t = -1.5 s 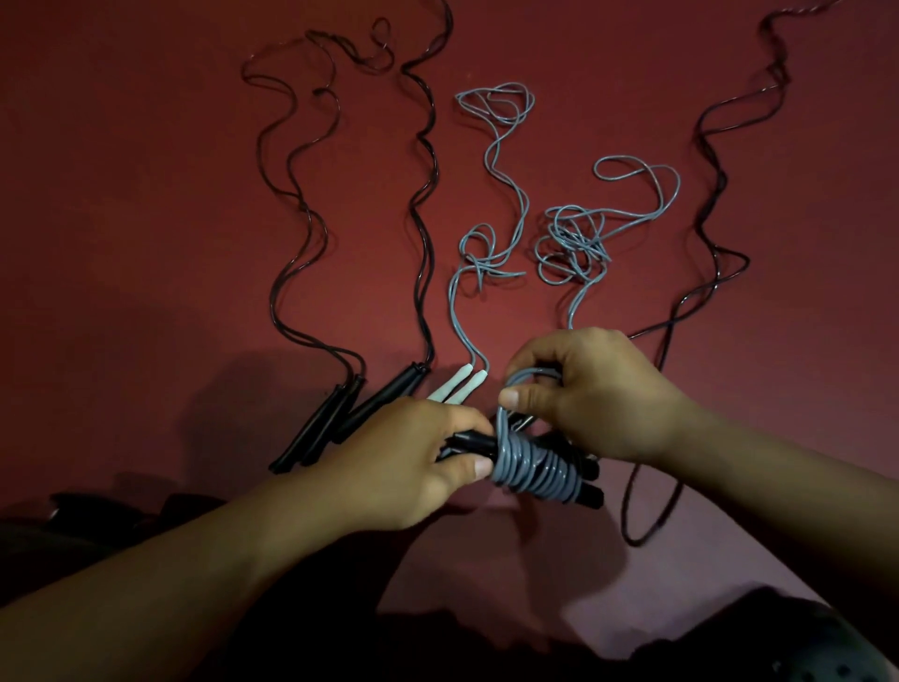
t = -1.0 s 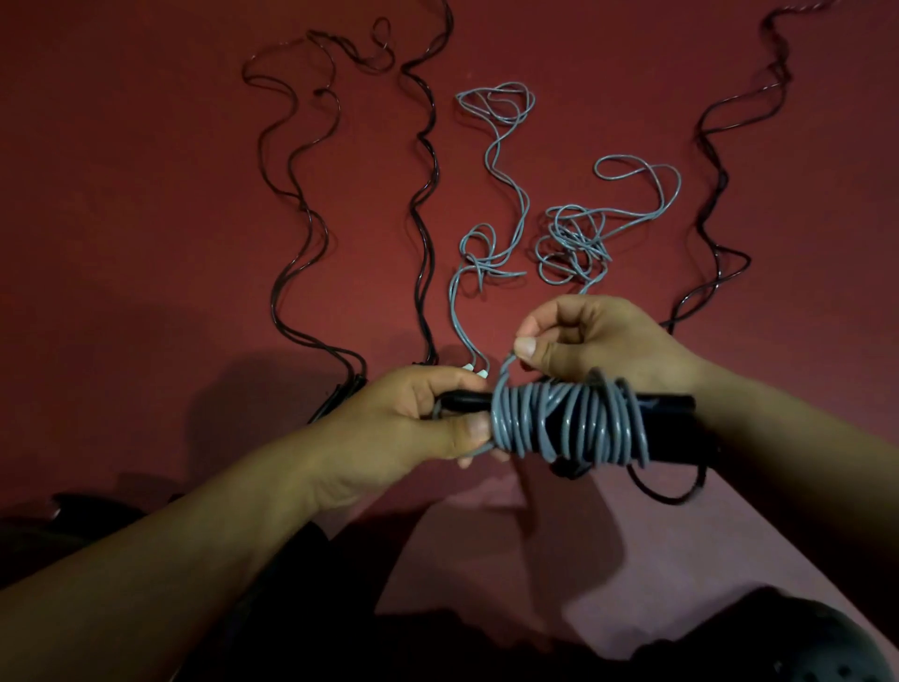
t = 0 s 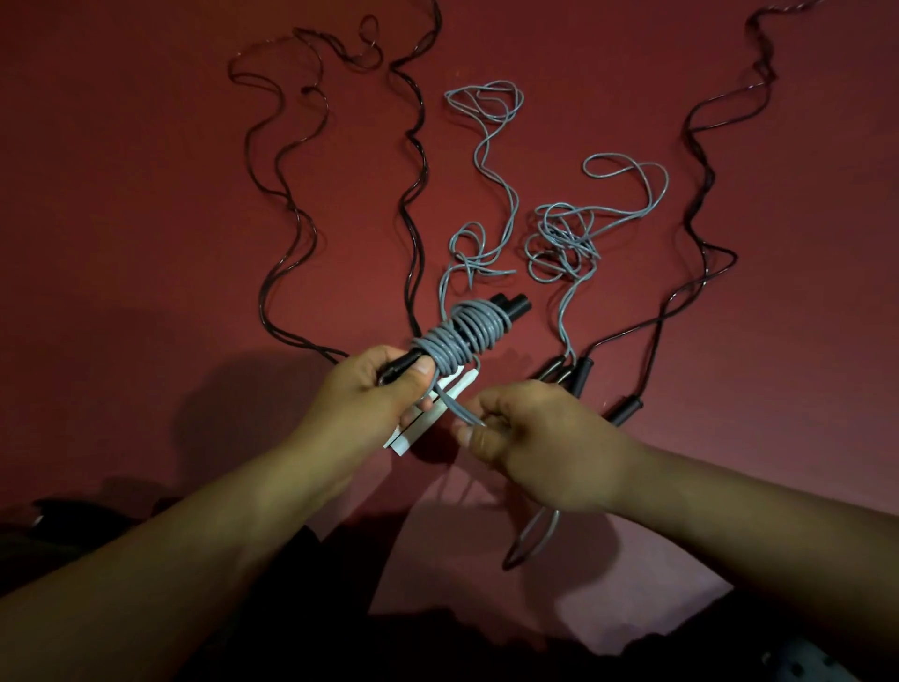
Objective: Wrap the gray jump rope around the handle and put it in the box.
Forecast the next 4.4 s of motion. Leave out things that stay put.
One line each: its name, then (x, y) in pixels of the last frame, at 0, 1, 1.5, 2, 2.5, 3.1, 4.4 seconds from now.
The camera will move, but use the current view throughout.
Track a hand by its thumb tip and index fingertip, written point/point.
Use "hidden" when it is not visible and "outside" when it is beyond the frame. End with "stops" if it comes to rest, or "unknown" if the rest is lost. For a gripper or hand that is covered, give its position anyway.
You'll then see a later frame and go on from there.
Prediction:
gray jump rope with black handles: (462, 335) (453, 369) (485, 432) (456, 404) (533, 453) (563, 336) (467, 414)
left hand: (425, 362)/(429, 379) (436, 384)/(415, 398) (456, 426)/(447, 429) (429, 414)/(421, 422) (481, 432)/(477, 439) (489, 360)/(496, 365) (450, 413)/(434, 409)
right hand: (459, 425)/(495, 449) (475, 386)/(490, 405) (480, 389)/(507, 410) (472, 403)/(487, 425) (493, 371)/(518, 382) (503, 386)/(508, 397) (474, 442)/(517, 447)

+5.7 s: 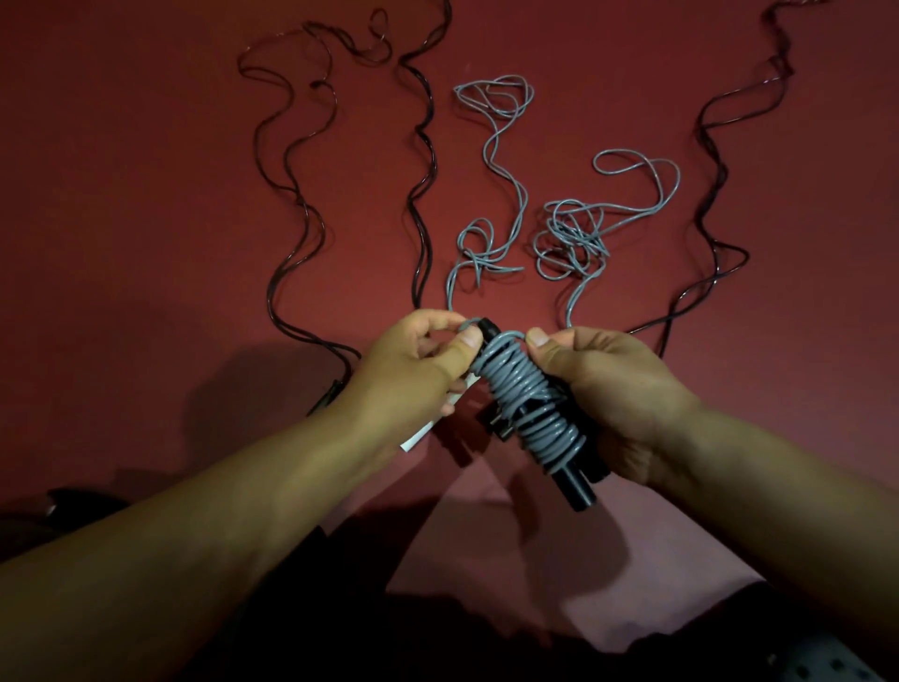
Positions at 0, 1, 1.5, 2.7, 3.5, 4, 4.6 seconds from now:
gray jump rope with black handles: (527, 399) (446, 430) (431, 435) (439, 458) (437, 466) (442, 446) (445, 462)
left hand: (475, 323)/(478, 319) (453, 331)/(492, 406) (463, 350)/(473, 407) (472, 385)/(489, 409) (485, 401)/(493, 413) (478, 378)/(480, 389) (496, 368)/(495, 406)
right hand: (522, 330)/(528, 359) (482, 357)/(494, 392) (506, 350)/(501, 386) (490, 377)/(477, 352) (482, 360)/(484, 392) (477, 347)/(481, 417) (489, 344)/(502, 372)

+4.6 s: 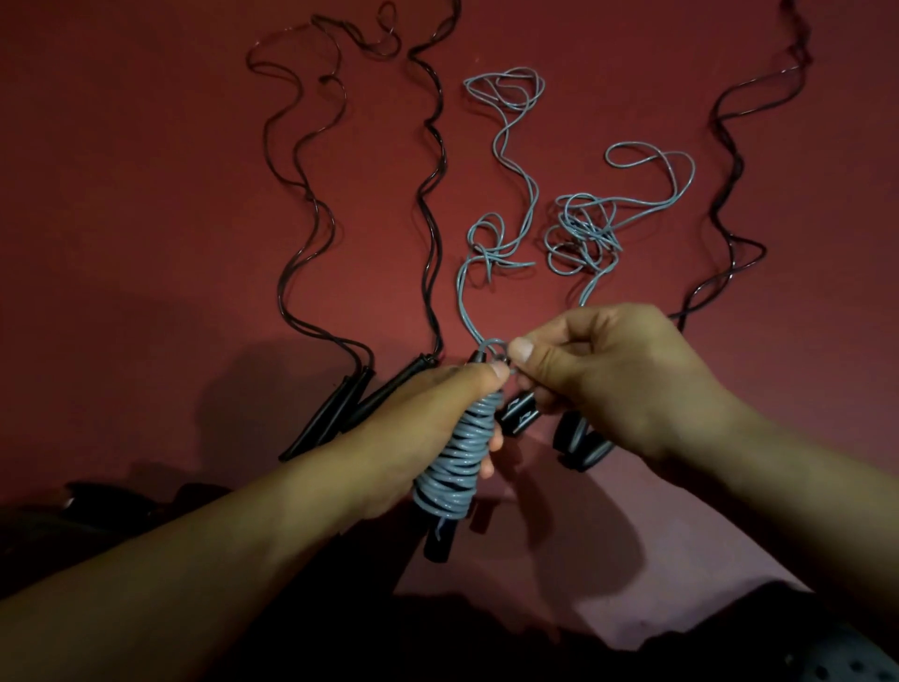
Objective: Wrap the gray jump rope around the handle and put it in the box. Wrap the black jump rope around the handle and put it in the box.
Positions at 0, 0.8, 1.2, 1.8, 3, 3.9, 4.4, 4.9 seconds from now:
gray jump rope with black handles: (459, 458) (459, 455) (455, 461) (451, 474) (17, 631) outside outside hidden
left hand: (511, 363)/(510, 402) (510, 394)/(510, 406) (498, 391)/(516, 419) (501, 370)/(484, 412) (106, 434)/(187, 476) (30, 675)/outside (83, 465)/(46, 447) (537, 328)/(510, 356)
right hand: (505, 340)/(518, 368) (504, 355)/(509, 375) (499, 363)/(493, 374) (537, 318)/(517, 373) (127, 447)/(108, 447) outside (176, 438)/(171, 448) (601, 334)/(603, 348)

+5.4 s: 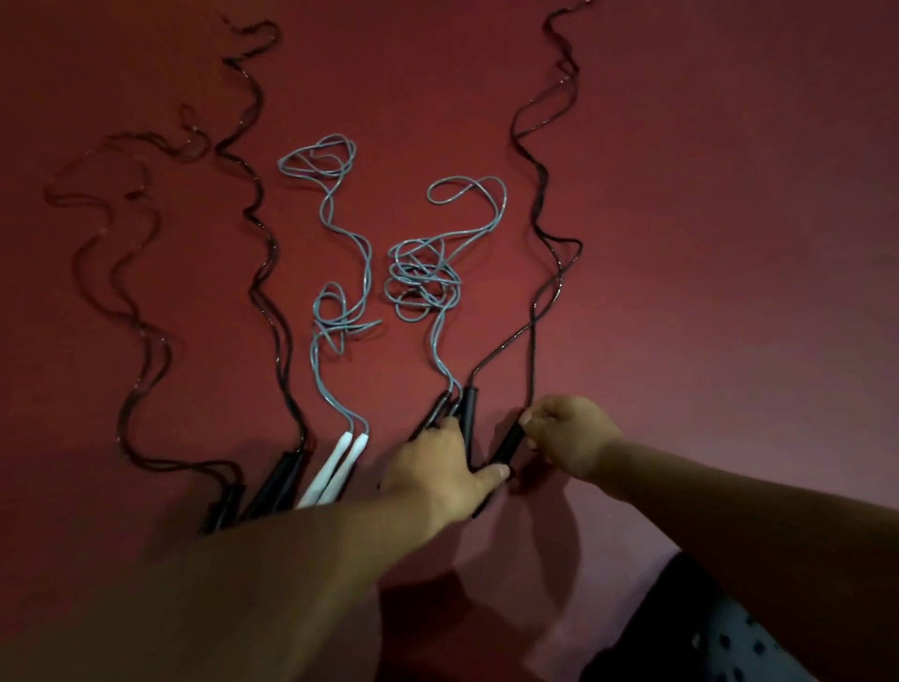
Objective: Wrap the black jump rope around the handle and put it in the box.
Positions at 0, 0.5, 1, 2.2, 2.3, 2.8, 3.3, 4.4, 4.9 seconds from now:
black jump rope: (492, 447) (489, 440) (449, 471) (345, 485) (343, 492) (352, 462) (248, 483) (377, 524) (419, 533)
left hand: (506, 467)/(456, 438) (493, 488)/(462, 468) (423, 533)/(435, 518) (306, 503)/(352, 500) (296, 499)/(345, 495) (331, 499)/(366, 496) (241, 515)/(243, 549) (318, 563)/(362, 606) unknown
right hand: (524, 420)/(525, 435) (558, 427)/(557, 448) (457, 433)/(480, 476) (327, 580)/(310, 615) (325, 596)/(311, 633) (320, 594)/(313, 635) (328, 545)/(375, 609) (414, 386)/(432, 421) (396, 393)/(419, 439)

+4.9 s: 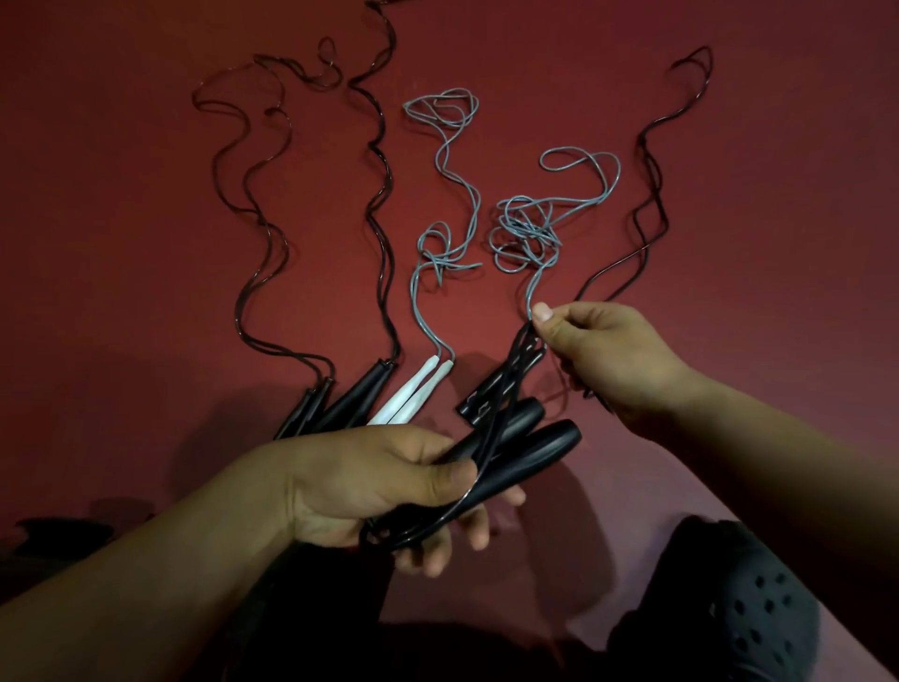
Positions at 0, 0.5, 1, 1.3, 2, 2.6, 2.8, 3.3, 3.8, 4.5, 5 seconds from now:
black jump rope: (492, 453) (459, 406) (419, 388) (422, 391) (393, 378) (466, 449) (480, 456) (478, 401) (424, 367) (396, 382) (460, 438)
right hand: (529, 305)/(543, 347) (493, 416)/(516, 436) (485, 430)/(519, 473) (471, 443)/(508, 465) (473, 431)/(508, 450) (451, 366)/(482, 415) (447, 363)/(519, 397) (482, 379)/(491, 386) (470, 418)/(459, 423) (449, 426)/(490, 451) (462, 371)/(476, 399)

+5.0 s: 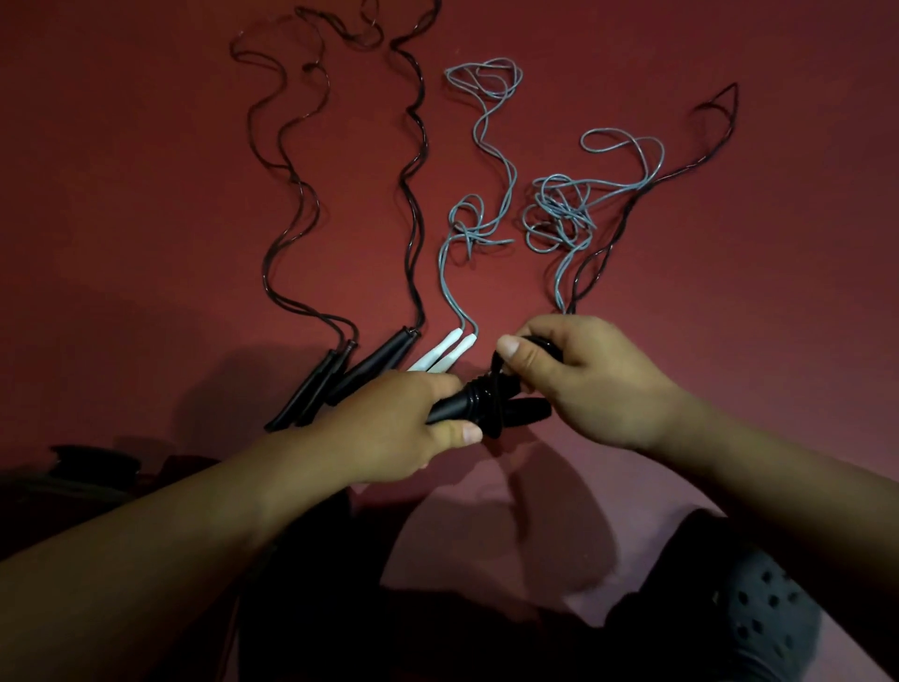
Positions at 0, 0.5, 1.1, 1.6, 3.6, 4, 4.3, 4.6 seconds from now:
black jump rope: (487, 405) (523, 409) (500, 327) (456, 342) (516, 419) (505, 361) (489, 349) (467, 353)
left hand: (478, 430)/(447, 425) (510, 438)/(480, 433) (502, 350)/(500, 374) (456, 352)/(460, 372) (485, 432)/(468, 446) (492, 384)/(465, 413) (480, 371)/(472, 395) (465, 360)/(445, 400)
right hand: (498, 337)/(508, 368) (512, 317)/(531, 335) (532, 340)/(536, 365) (523, 387)/(535, 390) (532, 361)/(523, 359) (534, 388)/(532, 390) (514, 370)/(508, 378) (508, 391)/(497, 398)

